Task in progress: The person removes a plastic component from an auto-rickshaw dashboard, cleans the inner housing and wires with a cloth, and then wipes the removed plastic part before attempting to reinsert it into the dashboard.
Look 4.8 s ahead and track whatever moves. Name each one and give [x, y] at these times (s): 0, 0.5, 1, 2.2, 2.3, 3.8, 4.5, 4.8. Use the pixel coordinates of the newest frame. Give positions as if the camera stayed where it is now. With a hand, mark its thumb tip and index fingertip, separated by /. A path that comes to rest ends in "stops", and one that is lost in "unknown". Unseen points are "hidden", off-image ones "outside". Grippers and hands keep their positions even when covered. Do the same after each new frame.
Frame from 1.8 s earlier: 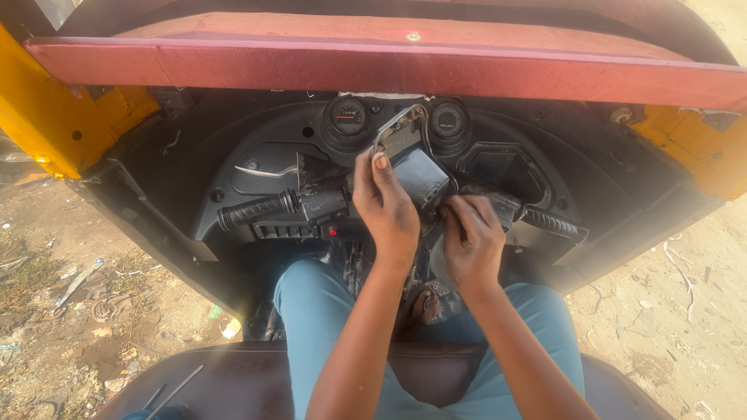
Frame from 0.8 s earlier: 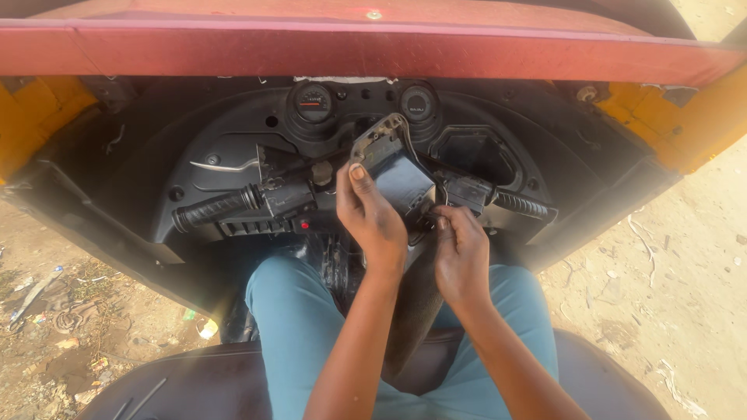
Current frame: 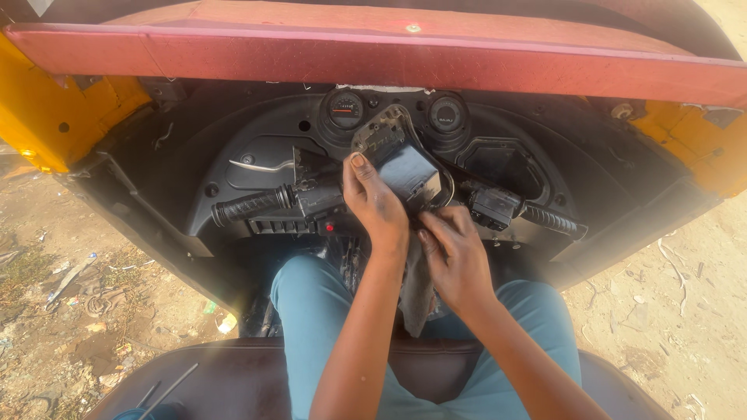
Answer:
black plastic housing cover: [404, 165] [421, 173] [413, 177] [387, 176] [390, 169] [410, 193] [393, 198] [394, 207]
grey cloth rag: [417, 280] [418, 259] [425, 262] [419, 236] [432, 223] [489, 200] [447, 212] [427, 223]
left hand: [355, 157]/[378, 161] [380, 157]/[400, 161] [357, 162]/[383, 153] [335, 171]/[363, 167] [338, 171]/[367, 173] [352, 183]/[382, 167] [334, 181]/[367, 164] [344, 187]/[371, 182]
right hand: [419, 236]/[420, 213] [432, 257]/[421, 232] [440, 242]/[440, 230] [421, 210]/[423, 198] [430, 195]/[433, 186] [513, 191]/[497, 189] [448, 191]/[454, 189] [429, 189]/[436, 179]

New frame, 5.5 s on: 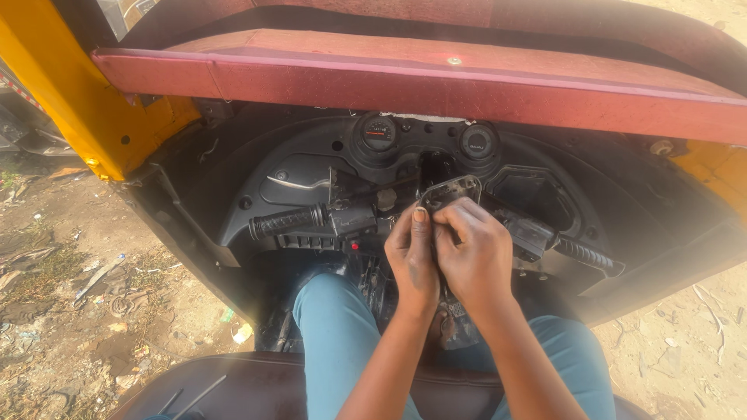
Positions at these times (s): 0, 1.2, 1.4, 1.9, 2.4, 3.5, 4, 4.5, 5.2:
black plastic housing cover: [445, 210] [464, 213] [451, 204] [459, 191] [491, 206] [483, 220] [514, 229] [533, 225] [461, 209]
grey cloth rag: [449, 292] [472, 216] [477, 229] [474, 252] [524, 206] [508, 245] [568, 240] [616, 235] [527, 227]
left hand: [420, 214]/[441, 207] [439, 191]/[451, 172] [437, 184]/[441, 163] [455, 221]/[449, 169] [478, 240]/[492, 183] [469, 246]/[474, 198] [521, 299]/[546, 241] [553, 320]/[604, 303] [448, 202]/[463, 193]
right hand: [438, 220]/[441, 219] [464, 234]/[469, 227] [490, 239]/[490, 230] [497, 256]/[499, 246] [533, 222]/[536, 216] [527, 260]/[523, 245] [572, 246]/[565, 238] [613, 236]/[603, 238] [563, 230]/[559, 221]

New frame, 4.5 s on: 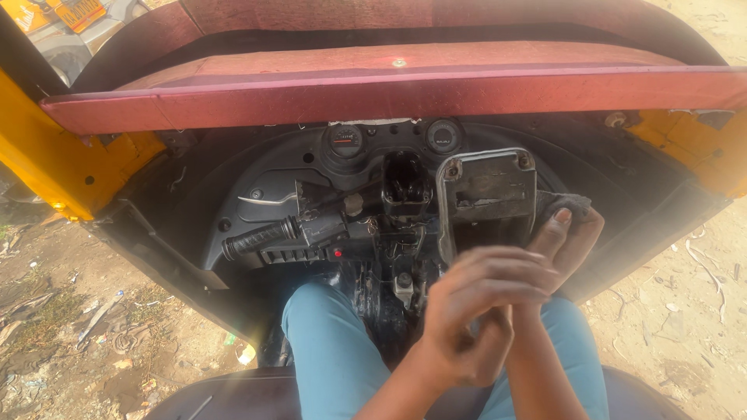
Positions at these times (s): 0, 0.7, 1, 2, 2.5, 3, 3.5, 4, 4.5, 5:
black plastic housing cover: [486, 212] [413, 207] [435, 193] [418, 208] [401, 201] [401, 204] [400, 210] [408, 205] [403, 192] [437, 173]
grey cloth rag: [563, 211] [477, 215] [454, 219] [462, 220] [428, 242] [426, 212] [425, 225] [437, 229] [431, 225] [457, 194]
left hand: [494, 304]/[530, 281] [399, 202]/[415, 191] [431, 211]/[440, 187] [401, 227]/[411, 205] [374, 216]/[383, 196] [376, 227]/[392, 210] [364, 221]/[393, 200] [372, 219]/[398, 204] [374, 199]/[393, 185] [435, 183]/[446, 177]
right hand: [559, 213]/[552, 216] [510, 214]/[505, 206] [463, 219]/[458, 213] [484, 232]/[475, 226] [442, 240]/[440, 229] [424, 242]/[422, 232] [434, 250]/[426, 243] [432, 245]/[433, 235] [446, 209]/[438, 199] [455, 203]/[459, 198]

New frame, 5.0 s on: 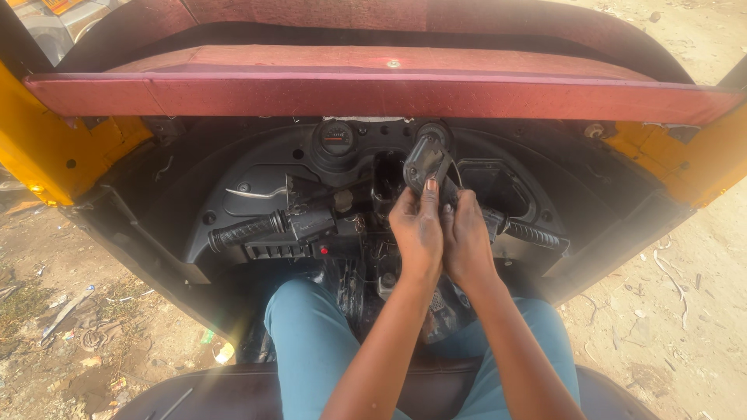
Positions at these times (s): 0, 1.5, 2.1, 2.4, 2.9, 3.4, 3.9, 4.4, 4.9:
black plastic housing cover: [431, 175] [413, 230] [412, 231] [405, 228] [408, 236] [389, 217] [387, 207] [401, 214] [402, 214]
grey cloth rag: [449, 196] [431, 246] [430, 250] [431, 243] [424, 268] [460, 249] [403, 256] [415, 238] [421, 268]
left hand: [429, 185]/[439, 180] [390, 229]/[404, 227] [392, 234]/[405, 231] [378, 239]/[394, 228] [383, 239]/[400, 230] [355, 227]/[371, 219] [371, 221]/[380, 202] [388, 224]/[392, 208] [383, 221]/[393, 214]
right hand: [448, 205]/[451, 201] [429, 264]/[434, 256] [437, 265]/[436, 254] [429, 263]/[420, 253] [432, 269]/[428, 261] [535, 241]/[528, 218] [416, 261]/[411, 255] [414, 248]/[417, 233] [440, 242]/[437, 243]

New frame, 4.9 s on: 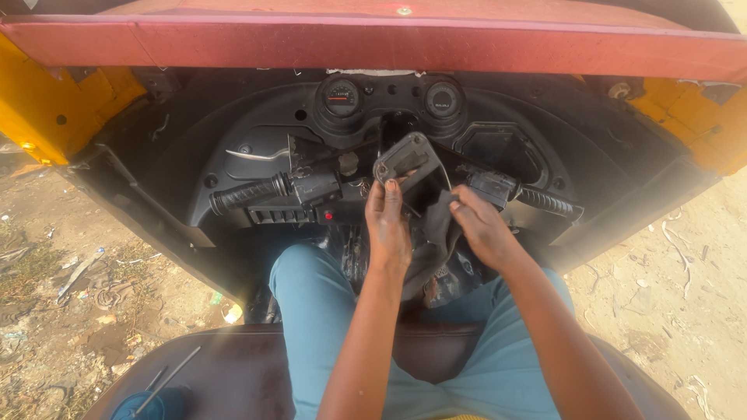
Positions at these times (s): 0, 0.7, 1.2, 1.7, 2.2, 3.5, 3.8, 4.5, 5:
black plastic housing cover: [414, 175] [438, 205] [423, 213] [415, 213] [431, 213] [447, 226] stops
grey cloth rag: [433, 233] [458, 223] [438, 253] [441, 245] [454, 230] [469, 248] [460, 262] [466, 260] [464, 269]
left hand: [393, 183]/[404, 175] [424, 205]/[434, 202] [406, 202]/[415, 201] [392, 202]/[406, 204] [411, 203]/[414, 208] [427, 216]/[437, 216] [417, 210]/[431, 210] [430, 215]/[441, 208] [427, 211]/[434, 204]
right hand: [455, 205]/[450, 207] [449, 218]/[470, 204] [424, 238]/[449, 230] [456, 217]/[461, 214] [447, 215]/[445, 206] [467, 216]/[459, 212] [472, 227]/[463, 209] [477, 229]/[470, 215] [479, 223]/[471, 211]

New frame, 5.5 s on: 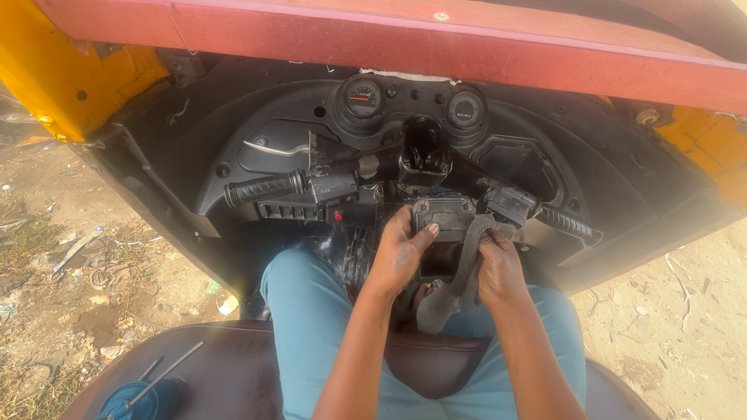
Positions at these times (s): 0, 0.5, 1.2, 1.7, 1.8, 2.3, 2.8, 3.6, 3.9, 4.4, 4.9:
black plastic housing cover: [444, 230] [419, 235] [451, 186] [427, 147] [427, 147] [432, 133] [429, 149] [428, 151] [432, 147] [433, 154] [433, 138]
grey cloth rag: [462, 273] [470, 281] [457, 245] [490, 195] [469, 193] [476, 200] [464, 200] [464, 200] [466, 200] [463, 212] [469, 240]
left hand: [436, 225]/[438, 213] [387, 206]/[402, 203] [389, 217]/[382, 199] [417, 133]/[405, 135] [411, 129]/[398, 139] [418, 124]/[406, 140] [413, 129]/[404, 140] [412, 124]/[405, 137] [416, 128]/[408, 132] [424, 137]/[406, 125] [423, 126]/[404, 111]
right hand: [477, 227]/[467, 217] [493, 232]/[483, 226] [484, 193]/[482, 179] [445, 113]/[454, 96] [445, 110]/[450, 94] [469, 129]/[467, 119] [447, 143]/[455, 114] [447, 129]/[450, 110] [447, 132]/[453, 117] [453, 142]/[456, 124] [474, 192]/[473, 188]

